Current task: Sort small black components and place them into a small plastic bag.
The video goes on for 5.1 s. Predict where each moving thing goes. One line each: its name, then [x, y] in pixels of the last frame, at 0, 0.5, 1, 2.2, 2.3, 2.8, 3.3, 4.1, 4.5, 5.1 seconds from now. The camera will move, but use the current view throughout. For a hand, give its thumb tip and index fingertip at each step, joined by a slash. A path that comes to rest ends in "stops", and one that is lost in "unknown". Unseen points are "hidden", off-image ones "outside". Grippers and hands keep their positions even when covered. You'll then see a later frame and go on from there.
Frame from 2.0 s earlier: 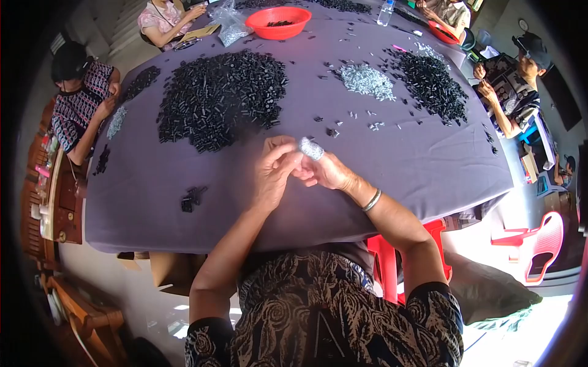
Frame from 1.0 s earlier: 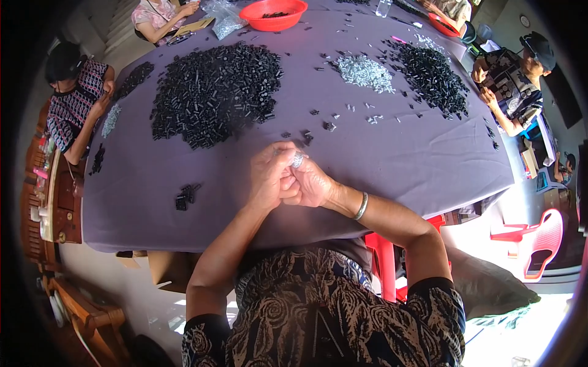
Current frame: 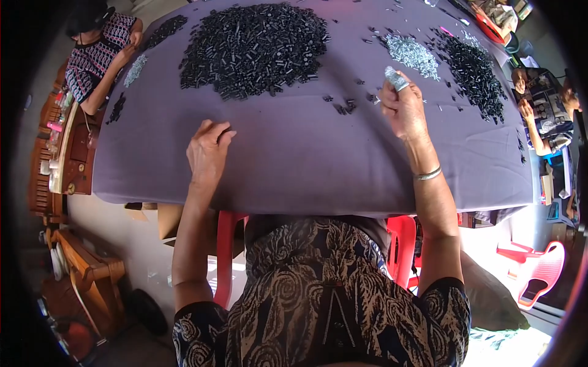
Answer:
left hand: [231, 133]/[224, 123] [368, 207]/[370, 194] [394, 294]/[395, 273] [409, 290]/[393, 271] [415, 294]/[414, 278] [418, 269]/[437, 248] [403, 277]/[427, 257] [411, 250]/[407, 242] [367, 198]/[365, 193] [300, 134]/[295, 130]
right hand: [391, 74]/[395, 86] [451, 68]/[441, 85] [473, 83]/[459, 94] [454, 72]/[446, 83] [419, 64]/[417, 63] [274, 92]/[280, 82] [274, 89]/[272, 87] [348, 96]/[348, 91] [312, 83]/[313, 77] [385, 71]/[384, 71]

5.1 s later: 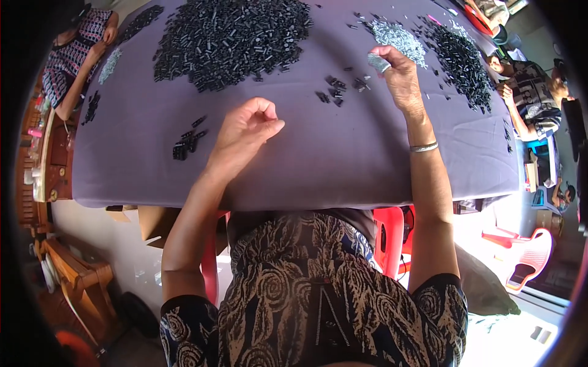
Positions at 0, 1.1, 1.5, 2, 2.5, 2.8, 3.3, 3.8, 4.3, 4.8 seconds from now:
small black plastic sleeve: hidden hidden [336, 76] [335, 82] [325, 78] [330, 80] [342, 89] [346, 96] [330, 77] [321, 73]
left hand: [282, 124]/[276, 120] [332, 85]/[334, 79] [333, 81]/[337, 77] [335, 90]/[337, 82] [326, 85]/[329, 77] [329, 87]/[332, 79] [337, 92]/[341, 86] [341, 100]/[346, 94] [325, 80]/[328, 74] [317, 75]/[321, 70]
right hand: [372, 58]/[371, 57] [381, 73]/[379, 72] [412, 62]/[391, 81] [421, 62]/[408, 85] [380, 83]/[381, 79] [373, 88]/[374, 84] [366, 91]/[358, 91] [358, 95]/[351, 98] [376, 73]/[371, 72] [358, 66]/[359, 61]

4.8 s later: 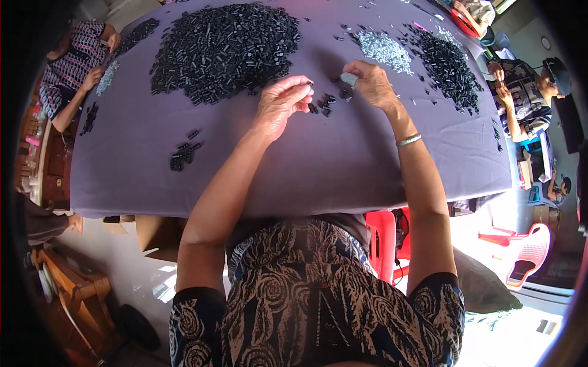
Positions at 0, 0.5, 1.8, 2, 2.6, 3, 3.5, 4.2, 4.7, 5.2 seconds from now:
small black plastic sleeve: [311, 84] [316, 84] [322, 90] [319, 89] [318, 82] [320, 83] [328, 89] hidden hidden hidden
left hand: [307, 87]/[311, 82] [314, 89]/[316, 83] [323, 93]/[326, 89] [320, 90]/[325, 86] [314, 86]/[315, 81] [315, 88]/[316, 83] [324, 94]/[324, 87] [329, 95]/[335, 92] [315, 95]/[314, 91] [243, 94]/[238, 77]
right hand: [347, 76]/[348, 71] [337, 81]/[338, 78] [329, 84]/[327, 86] [325, 82]/[323, 85] [339, 69]/[332, 80] [344, 67]/[335, 92] [335, 75]/[326, 99] [320, 87]/[320, 107] [322, 81]/[320, 112] [364, 85]/[364, 82]

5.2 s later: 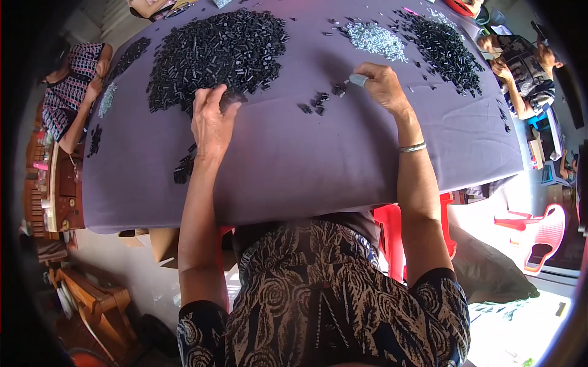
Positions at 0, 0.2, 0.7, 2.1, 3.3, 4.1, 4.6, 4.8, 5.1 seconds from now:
small black plastic sleeve: hidden hidden hidden [313, 93] [200, 145] stops
left hand: [234, 103]/[227, 88] [260, 99]/[256, 86] [314, 92]/[313, 80] [309, 95]/[312, 89] [199, 143]/[196, 137] [305, 96]/[307, 87] [311, 102]/[310, 91] [307, 102]/[307, 91] [302, 96]/[302, 88]
right hand: [355, 78]/[355, 75] [351, 83]/[349, 78] [344, 88]/[340, 83] [319, 89]/[314, 99] [337, 93]/[330, 93] [333, 99]/[331, 93] [317, 99]/[316, 93] [315, 101]/[314, 96] [360, 66]/[360, 64]

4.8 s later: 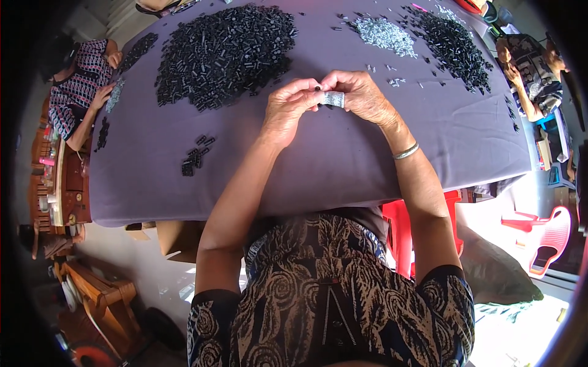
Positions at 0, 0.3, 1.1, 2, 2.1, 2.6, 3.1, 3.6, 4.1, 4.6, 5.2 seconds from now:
left hand: [318, 95]/[317, 85] [312, 90]/[312, 81] [314, 96]/[311, 87] [317, 97]/[316, 89] [317, 97]/[316, 89] [316, 96]/[315, 88] [317, 96]/[316, 89] [315, 97]/[313, 88] [315, 95]/[312, 87] [319, 97]/[320, 89] [326, 103]/[325, 94]
right hand: [325, 94]/[324, 90] [370, 61]/[370, 59] [359, 85]/[356, 79] [365, 89]/[362, 86] [368, 86]/[362, 84] [370, 83]/[361, 82] [368, 85]/[359, 80] [356, 81]/[360, 80] [367, 89]/[369, 89] [350, 89]/[343, 87] [332, 90]/[328, 87]

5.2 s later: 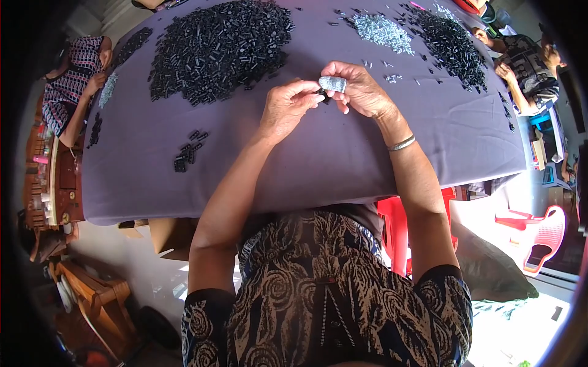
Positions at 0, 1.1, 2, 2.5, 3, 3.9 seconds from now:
small black plastic sleeve: [321, 91] [298, 71] [316, 85] stops
left hand: [320, 99]/[320, 89] [297, 78]/[295, 67] [317, 92]/[316, 82] stops

